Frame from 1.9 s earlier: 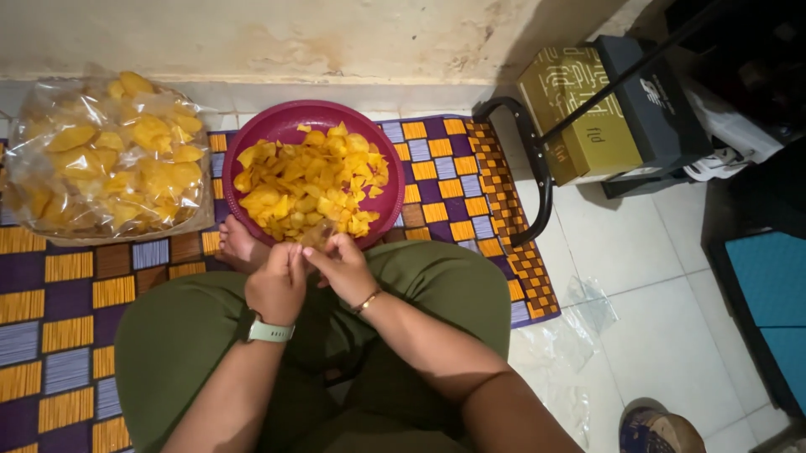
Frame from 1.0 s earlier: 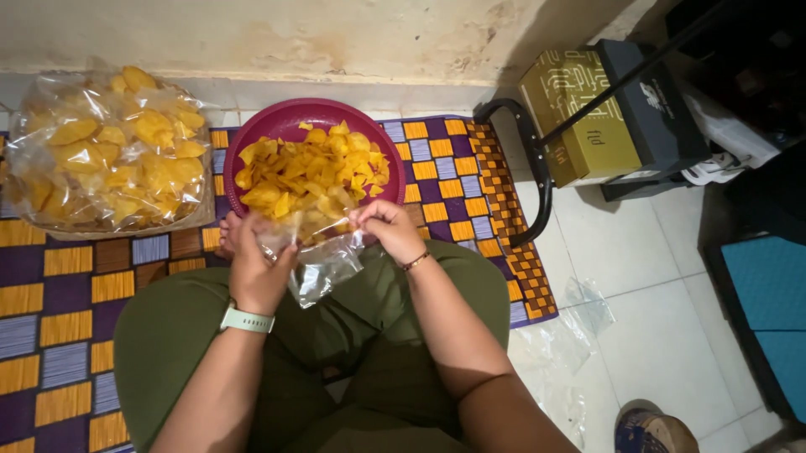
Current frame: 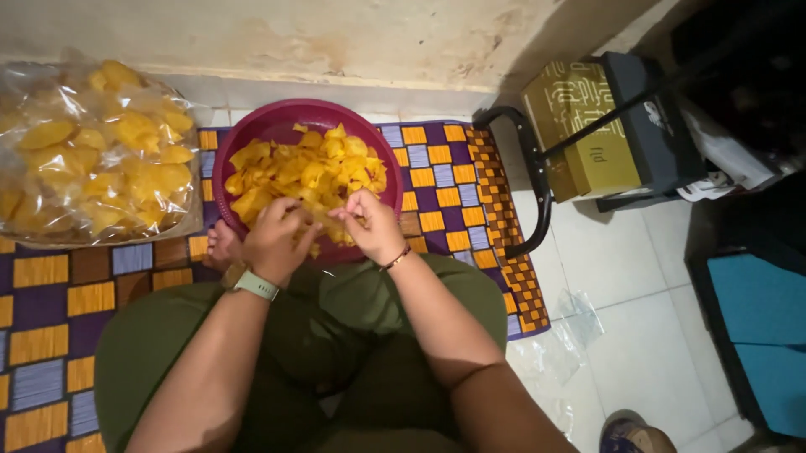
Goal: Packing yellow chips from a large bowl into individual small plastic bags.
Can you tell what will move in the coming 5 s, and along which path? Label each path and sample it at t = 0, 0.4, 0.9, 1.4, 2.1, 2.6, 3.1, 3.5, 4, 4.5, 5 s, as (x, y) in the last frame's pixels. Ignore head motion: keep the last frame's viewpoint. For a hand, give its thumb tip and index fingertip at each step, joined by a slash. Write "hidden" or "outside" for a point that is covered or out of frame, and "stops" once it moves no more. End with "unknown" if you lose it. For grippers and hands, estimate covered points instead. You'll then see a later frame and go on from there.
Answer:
small clear plastic bag: (320, 235) (316, 230) (304, 229) (302, 217) (238, 188) (235, 183) (251, 187) (256, 187) (260, 189) stops
left hand: (321, 224)/(309, 218) (318, 220)/(308, 216) (282, 215)/(284, 210) (278, 228)/(279, 189) (226, 205)/(189, 170) (234, 203)/(201, 167) (240, 207)/(211, 169) (246, 209)/(215, 170) (248, 209)/(218, 171) (243, 212)/(220, 172) (249, 208)/(223, 168)
right hand: (340, 216)/(347, 211) (335, 214)/(340, 210) (328, 247)/(331, 199) (356, 212)/(356, 189) (275, 221)/(269, 179) (250, 207)/(248, 182) (331, 186)/(329, 173) (358, 182)/(361, 172) (372, 201)/(385, 173) (317, 178)/(325, 155) (331, 174)/(348, 131)

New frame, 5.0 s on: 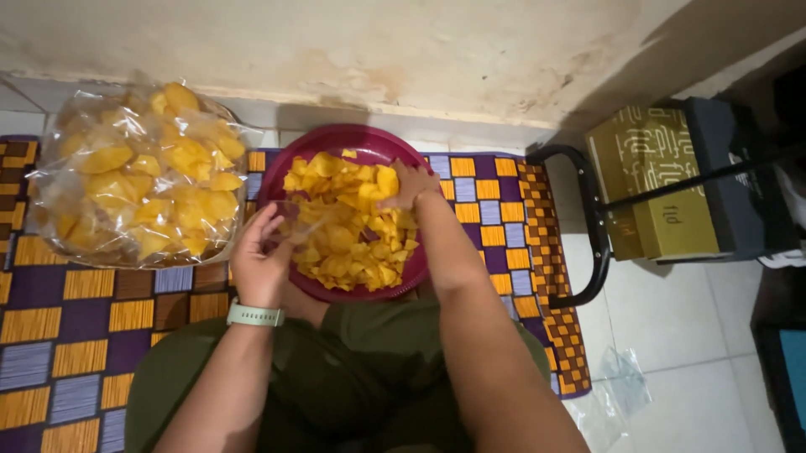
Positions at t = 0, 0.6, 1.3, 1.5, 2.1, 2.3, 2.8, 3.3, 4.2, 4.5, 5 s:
small clear plastic bag: (309, 224) (311, 230) (317, 234) (317, 236) (328, 243) (331, 244) (341, 253) (329, 244) (336, 251) (338, 250) (327, 245)
left hand: (292, 244)/(271, 203) (289, 246)/(273, 206) (295, 249)/(281, 211) (295, 252)/(284, 212) (302, 252)/(301, 216) (310, 254)/(308, 218) (330, 266)/(344, 232) (310, 255)/(303, 212) (321, 268)/(325, 231) (321, 264)/(330, 227) (311, 258)/(298, 216)
right hand: (375, 205)/(395, 159) (373, 231)/(377, 217) (370, 265)/(366, 261) (379, 244)/(381, 234) (383, 215)/(386, 209) (371, 220)/(371, 212) (346, 242)/(346, 221) (373, 243)/(374, 212) (338, 240)/(349, 243) (331, 242)/(327, 235) (391, 246)/(400, 233)

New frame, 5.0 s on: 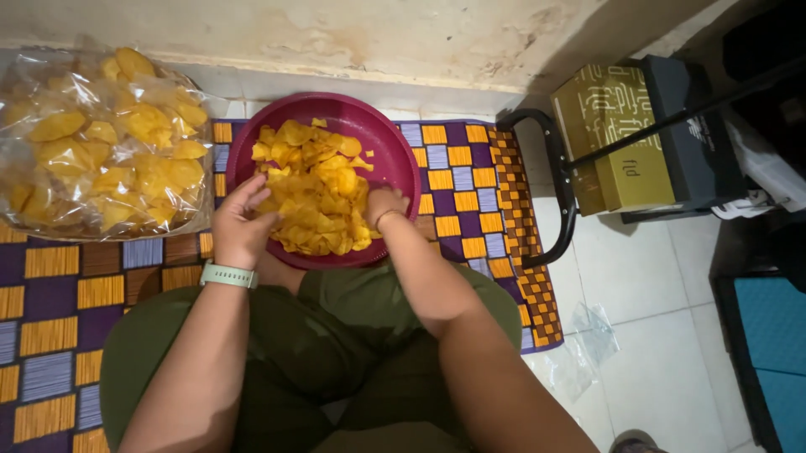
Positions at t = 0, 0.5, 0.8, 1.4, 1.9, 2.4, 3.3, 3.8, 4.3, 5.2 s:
yellow chip: hidden hidden (341, 198) (290, 195) (298, 198) (301, 198) (305, 196) (297, 193) (303, 200) (300, 209)
left hand: (280, 219)/(263, 177) (276, 221)/(262, 178) (278, 222)/(267, 181) (276, 222)/(271, 180) (282, 222)/(278, 182) (270, 199)/(262, 180) (300, 218)/(298, 200) (282, 208)/(294, 200) (291, 198)/(296, 187) (282, 193)/(285, 181)
right hand: (365, 213)/(373, 201) (361, 196)/(358, 187) (348, 205)/(356, 196) (310, 194)/(314, 191) (318, 200)/(315, 176) (320, 196)/(318, 193) (329, 185)/(325, 178) (327, 185)/(320, 166) (318, 182)/(308, 168) (310, 193)/(307, 185)

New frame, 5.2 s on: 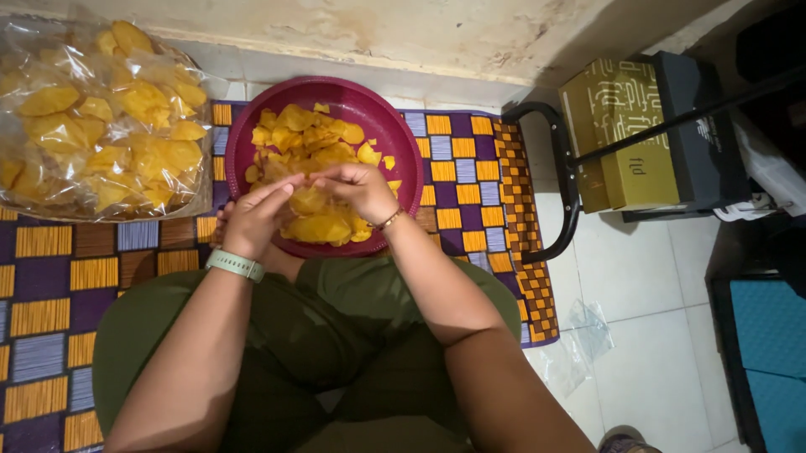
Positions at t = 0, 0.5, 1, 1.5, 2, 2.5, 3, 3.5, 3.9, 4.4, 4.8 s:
small clear plastic bag: (315, 205) (321, 205) (313, 212) (315, 228) (320, 220) (332, 215) (329, 217) (327, 232) (314, 220) (290, 191) (89, 120)
yellow chip: (307, 199) (306, 193) (304, 206) (305, 218) (305, 199) (312, 200) (307, 201) (307, 208) (302, 201) (270, 185) hidden
left hand: (289, 181)/(293, 169) (310, 208)/(300, 176) (293, 187)/(294, 177) (302, 189)/(299, 183) (283, 185)/(292, 174) (287, 198)/(294, 181) (273, 197)/(279, 188) (264, 198)/(271, 202) (273, 190)/(249, 179) (241, 171)/(241, 167) (87, 151)/(68, 147)
right hand: (318, 183)/(315, 174) (323, 183)/(322, 170) (320, 182)/(312, 177) (316, 200)/(314, 190) (335, 175)/(327, 174) (351, 181)/(342, 170) (356, 181)/(347, 173) (355, 185)/(341, 186) (337, 189)/(335, 182) (347, 173)/(340, 139) (357, 168)/(349, 144)

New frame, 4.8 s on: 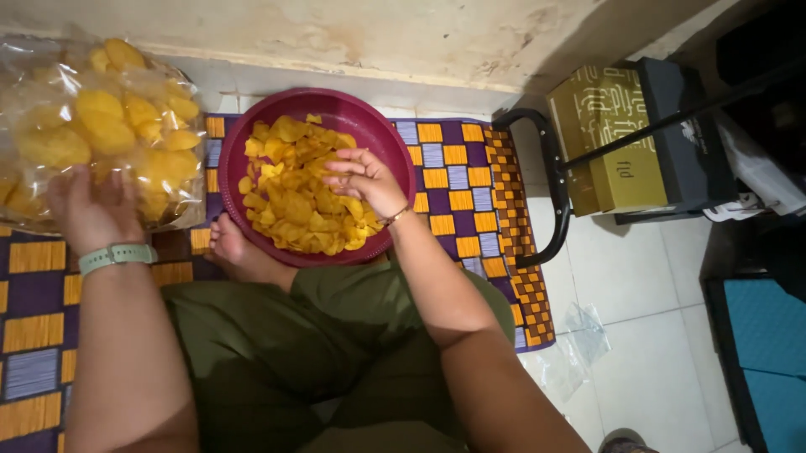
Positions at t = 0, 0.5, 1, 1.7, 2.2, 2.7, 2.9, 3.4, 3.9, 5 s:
small clear plastic bag: (82, 136) (100, 140) stops
small clear plastic bag: hidden hidden hidden hidden hidden hidden hidden hidden (553, 433) (351, 228)
left hand: (80, 167)/(61, 163) (85, 177)/(54, 173) (162, 198)/(158, 180) (176, 206)/(176, 187) (180, 204)/(180, 186) (175, 203)/(174, 186) (177, 203)/(177, 186) (182, 204)/(181, 185) (179, 203)/(179, 185) (331, 240)/(326, 209)
right hand: (347, 176)/(338, 154) (387, 169)/(380, 177) (526, 323)/(536, 316) (503, 377)/(512, 366) (507, 379)/(502, 378) (500, 370)/(503, 369) (503, 375)/(504, 369) (504, 384)/(530, 377) (522, 395)/(551, 402) (372, 230)/(376, 215)

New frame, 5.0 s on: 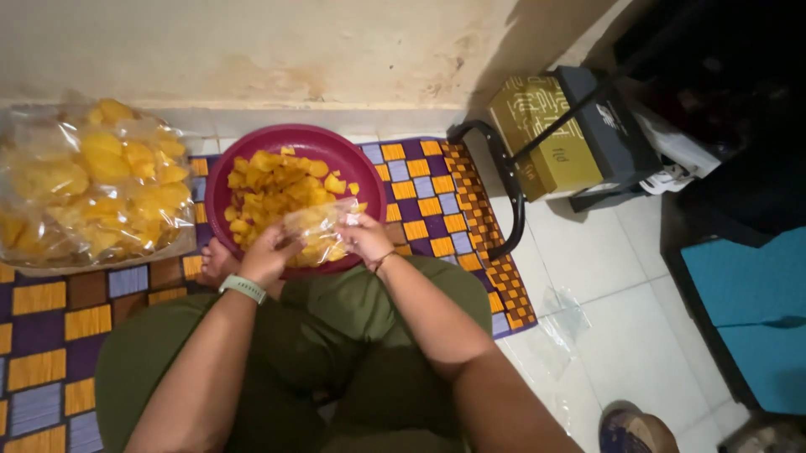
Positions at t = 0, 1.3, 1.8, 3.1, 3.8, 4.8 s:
small clear plastic bag: (320, 230) (299, 242) (307, 245) (313, 247) (313, 249) (305, 246)
left hand: (303, 242)/(296, 216) (291, 243)/(284, 224) (302, 256)/(292, 225) (290, 237)/(283, 223) (295, 248)/(295, 242) (292, 244)/(291, 238)
right hand: (339, 228)/(342, 216) (329, 241)/(327, 226) (330, 233)/(330, 231) (347, 219)/(343, 214) (338, 228)/(340, 218) (318, 253)/(317, 250)

